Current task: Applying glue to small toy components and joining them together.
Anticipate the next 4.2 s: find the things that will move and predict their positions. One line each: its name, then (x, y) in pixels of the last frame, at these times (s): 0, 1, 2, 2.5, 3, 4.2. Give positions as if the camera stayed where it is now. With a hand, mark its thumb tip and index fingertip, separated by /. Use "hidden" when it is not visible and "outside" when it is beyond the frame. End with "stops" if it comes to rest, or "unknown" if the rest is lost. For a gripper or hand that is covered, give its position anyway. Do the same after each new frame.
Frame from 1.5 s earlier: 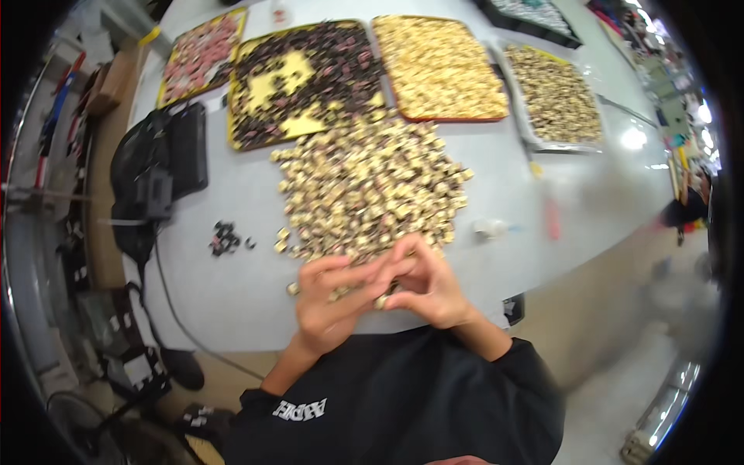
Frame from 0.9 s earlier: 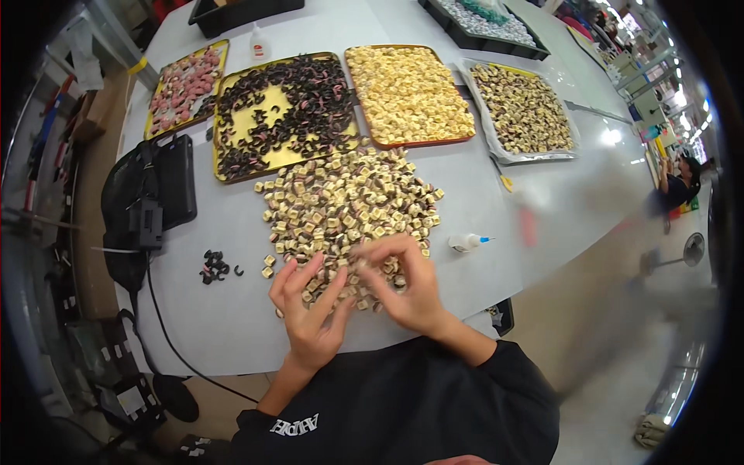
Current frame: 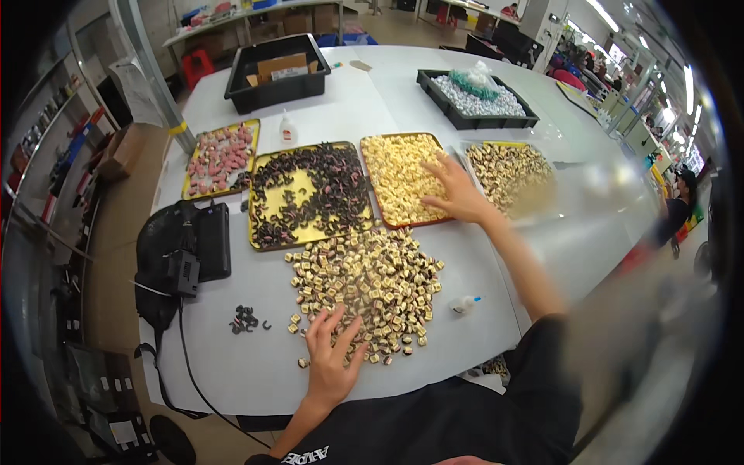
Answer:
handful of cream toy heads: hidden (441, 184) (438, 161) (491, 272) (484, 279) (481, 281)
left hand: (364, 347)/(359, 322) (381, 340)/(388, 330) (368, 351)/(373, 343) (372, 342)/(379, 334) (365, 342)/(373, 330) (251, 339)/(248, 329)
right hand: (430, 194)/(429, 162) (428, 187)/(433, 172) (431, 159)/(436, 160) (486, 267)/(486, 268) (483, 283)/(484, 271) (492, 326)/(494, 313)

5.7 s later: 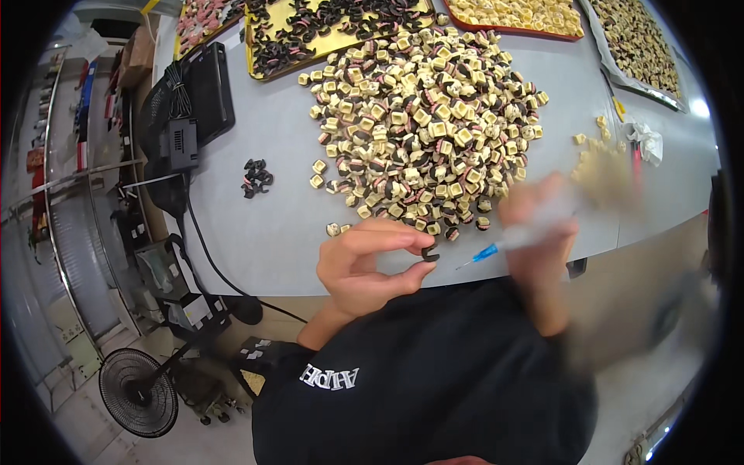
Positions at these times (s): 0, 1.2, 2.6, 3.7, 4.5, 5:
glue bottle with blue nozzle: (537, 226) (512, 203) (581, 168) (562, 164) stops
black curved toy hair piece: (429, 252) (432, 242) (430, 234) (436, 238) (445, 247) (463, 236)
cream toy head: hidden hidden hidden (476, 232) (455, 245) (464, 244)
left hand: (428, 258)/(406, 231) (433, 257)/(378, 238) (434, 249)/(380, 229) (439, 252)/(394, 238) (444, 261)/(403, 247) (445, 252)/(429, 240)
right hand: (561, 232)/(538, 197) (546, 203)/(517, 184) (573, 175)/(598, 161) (479, 240)/(483, 216) (465, 243)/(466, 213) (464, 245)/(471, 210)

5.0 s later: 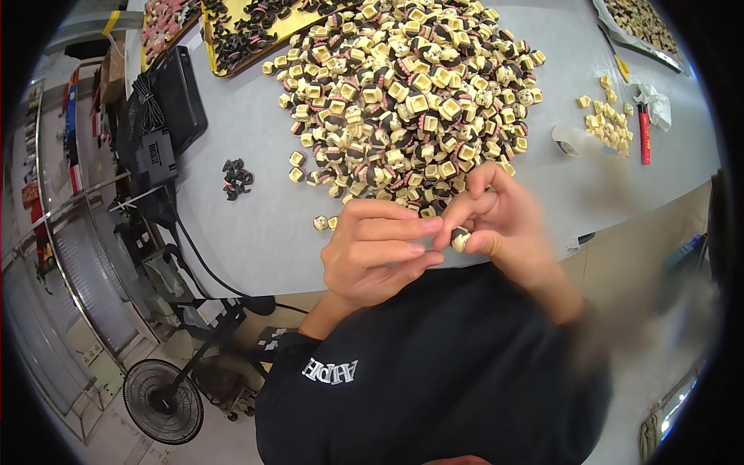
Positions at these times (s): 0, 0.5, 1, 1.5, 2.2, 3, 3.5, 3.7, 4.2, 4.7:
glue bottle with blue nozzle: (572, 141) (572, 141) (572, 141) (572, 141) (572, 141) (572, 141) (607, 146) (605, 147) (563, 162) (546, 233)
black curved toy hair piece: (459, 234) (412, 208) (361, 182) hidden hidden hidden hidden hidden hidden hidden
cream toy head: (460, 242) (440, 255) (352, 185) hidden hidden hidden hidden hidden hidden hidden
black curved toy hair piece: hidden hidden hidden hidden (244, 190) (300, 197) (391, 222) (397, 219) (338, 264) (417, 247)
left hand: (440, 250)/(418, 243) (434, 241)/(443, 239) (376, 200)/(333, 179) (258, 207)/(244, 199) (252, 196)/(243, 193) (305, 206)/(283, 199) (402, 220)/(377, 212) (406, 219)/(386, 215) (383, 253)/(372, 237) (419, 258)/(428, 228)
right hand: (461, 244)/(466, 202) (447, 257)/(467, 208) (548, 227)/(574, 215) (594, 168)/(627, 145) (572, 149)/(592, 119) (581, 164)/(595, 138) (585, 156)/(604, 135) (578, 160)/(604, 136) (545, 179)/(566, 142) (562, 226)/(544, 165)

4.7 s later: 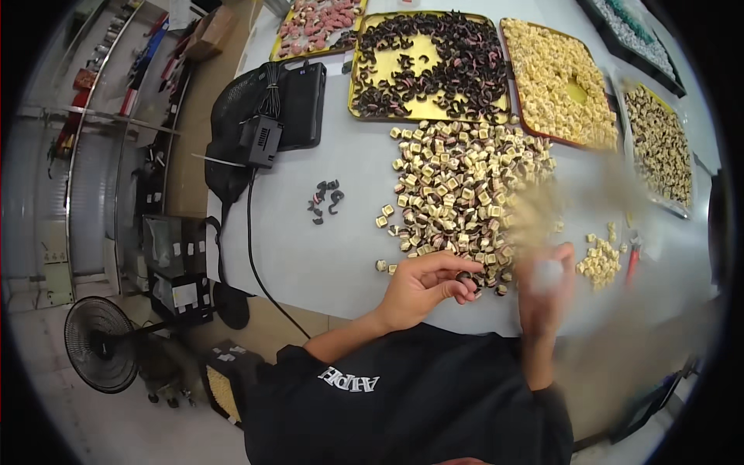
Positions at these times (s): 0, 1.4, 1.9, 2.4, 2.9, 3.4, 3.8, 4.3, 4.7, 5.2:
glue bottle with blue nozzle: (546, 274) (542, 255) (543, 256) (543, 257) (590, 258) (555, 264) stops
cream toy head: hidden hidden hidden hidden hidden hidden (594, 265) (554, 273) (495, 283) (476, 290)
left hand: (465, 285)/(475, 268) (472, 308)/(469, 276) (472, 304)/(474, 272) unknown
right hand: (555, 277)/(550, 247) (553, 261)/(538, 244) (559, 262)/(544, 244) (558, 261)/(546, 242) (588, 264)/(602, 251) (594, 265)/(612, 259) (589, 272)/(601, 263) (549, 278)/(557, 259) (492, 294)/(497, 269) (482, 300)/(485, 280)

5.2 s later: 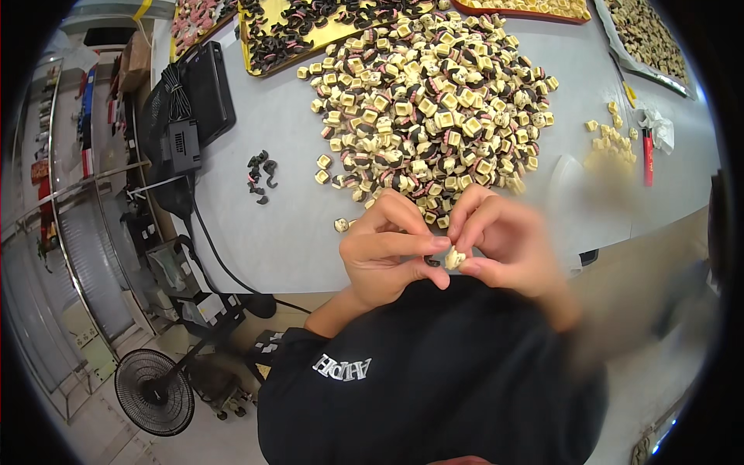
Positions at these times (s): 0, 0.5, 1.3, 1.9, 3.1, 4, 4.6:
glue bottle with blue nozzle: (565, 184) (565, 184) (565, 184) (565, 184) (565, 184) (565, 184) (586, 193)
black curved toy hair piece: (432, 260) (432, 245) (372, 238) hidden hidden hidden hidden
cream toy head: (455, 258) (441, 248) (367, 244) (402, 193) hidden hidden hidden
black curved toy hair piece: hidden hidden hidden hidden hidden (257, 184) (274, 207)
left hand: (446, 287)/(442, 245) (455, 280)/(448, 227) (356, 259)/(399, 241) (404, 205)/(386, 184) (269, 204)/(257, 192) (261, 195)/(253, 194) (281, 209)/(265, 213)
right hand: (467, 269)/(464, 243) (458, 253)/(459, 235) unknown

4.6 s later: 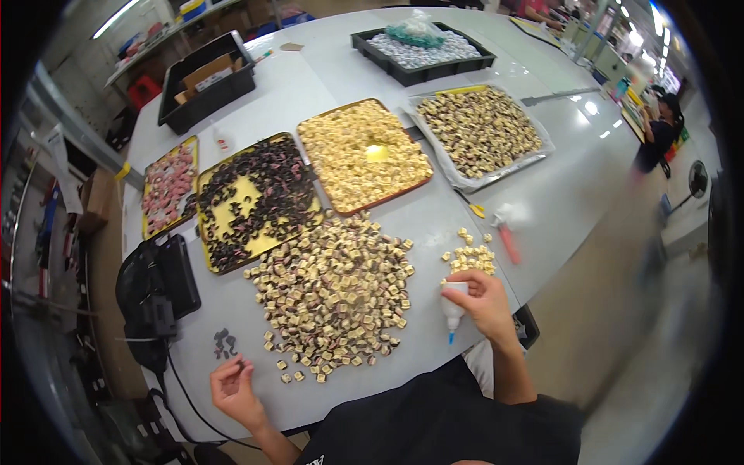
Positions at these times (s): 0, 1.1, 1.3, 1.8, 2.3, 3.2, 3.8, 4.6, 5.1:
glue bottle with blue nozzle: (455, 302) (383, 316) (383, 319) (381, 322) (381, 321) (382, 321) (461, 298) (436, 309) (436, 309)
black curved toy hair piece: (242, 364) (346, 365) (347, 367) (347, 367) (348, 367) (349, 364) (341, 360) (339, 363) (346, 369)
left hand: (246, 366)/(236, 367) (348, 370)/(330, 355) (349, 372)/(333, 357) (350, 373)/(333, 359) (351, 372)/(334, 359) (355, 369)/(336, 355) (350, 365)/(329, 349) (349, 367)/(328, 354) (355, 373)/(335, 362)
right hand: (447, 291)/(452, 278) (384, 302)/(373, 305) (385, 308)/(375, 307) (379, 318)/(374, 314) (379, 316)/(376, 312) (382, 317)/(380, 309) (451, 304)/(463, 284) (442, 294)/(436, 283) (452, 341)/(462, 328)

